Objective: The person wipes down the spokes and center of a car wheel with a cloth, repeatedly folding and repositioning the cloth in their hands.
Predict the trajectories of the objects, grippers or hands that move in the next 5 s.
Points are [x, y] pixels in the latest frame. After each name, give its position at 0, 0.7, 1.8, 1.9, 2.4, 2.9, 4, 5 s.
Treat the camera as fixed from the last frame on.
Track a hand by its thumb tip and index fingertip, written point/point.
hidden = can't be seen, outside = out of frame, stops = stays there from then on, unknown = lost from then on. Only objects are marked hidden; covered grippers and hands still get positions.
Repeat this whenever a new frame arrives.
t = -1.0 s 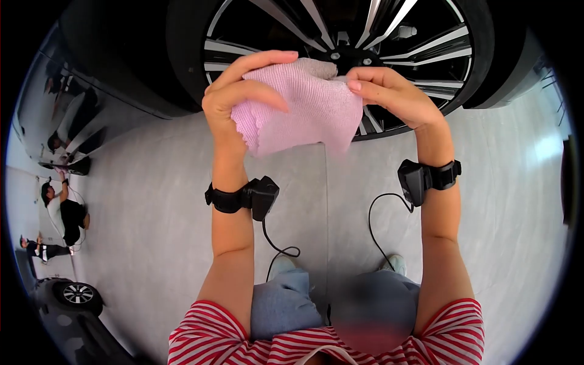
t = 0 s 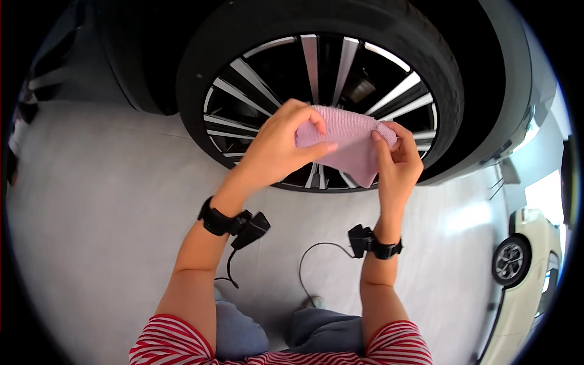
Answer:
pink cleaning cloth: [347, 141] [327, 63] [329, 80] [315, 87] [245, 87] [270, 100] [241, 74] [262, 138]
left hand: [326, 148]/[320, 132] [306, 88]/[305, 62] [291, 97]/[286, 77] [276, 101]/[271, 84] [241, 99]/[231, 88] [264, 111]/[264, 103] [234, 96]/[235, 81] [250, 159]/[242, 153]
right hand: [377, 133]/[382, 125] [334, 62]/[352, 52] [341, 83]/[378, 68] [334, 90]/[366, 77] [252, 95]/[268, 66] [270, 104]/[280, 95] [248, 82]/[252, 76] [268, 144]/[262, 130]

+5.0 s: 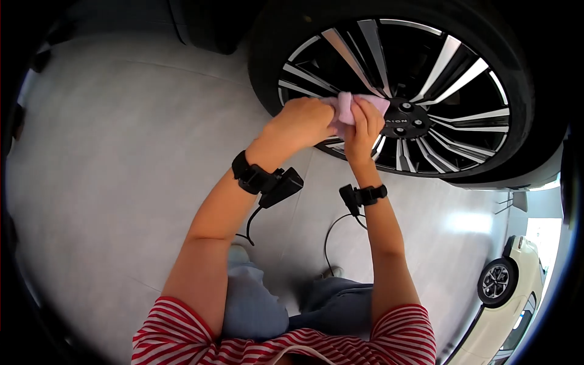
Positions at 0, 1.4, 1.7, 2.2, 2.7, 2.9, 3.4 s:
pink cleaning cloth: [349, 109] [372, 123] [332, 122] [316, 117] [362, 129] [387, 136] [371, 127]
left hand: [332, 130]/[321, 121] [365, 126]/[363, 133] [318, 131]/[315, 139] [306, 129]/[304, 130] [349, 130]/[343, 134] [382, 130]/[373, 132] [369, 123]/[359, 122]
right hand: [349, 116]/[351, 101] [372, 129]/[375, 118] [325, 129]/[324, 117] [311, 127]/[307, 116] [363, 131]/[365, 119] [389, 133]/[398, 123] [373, 123]/[382, 113]

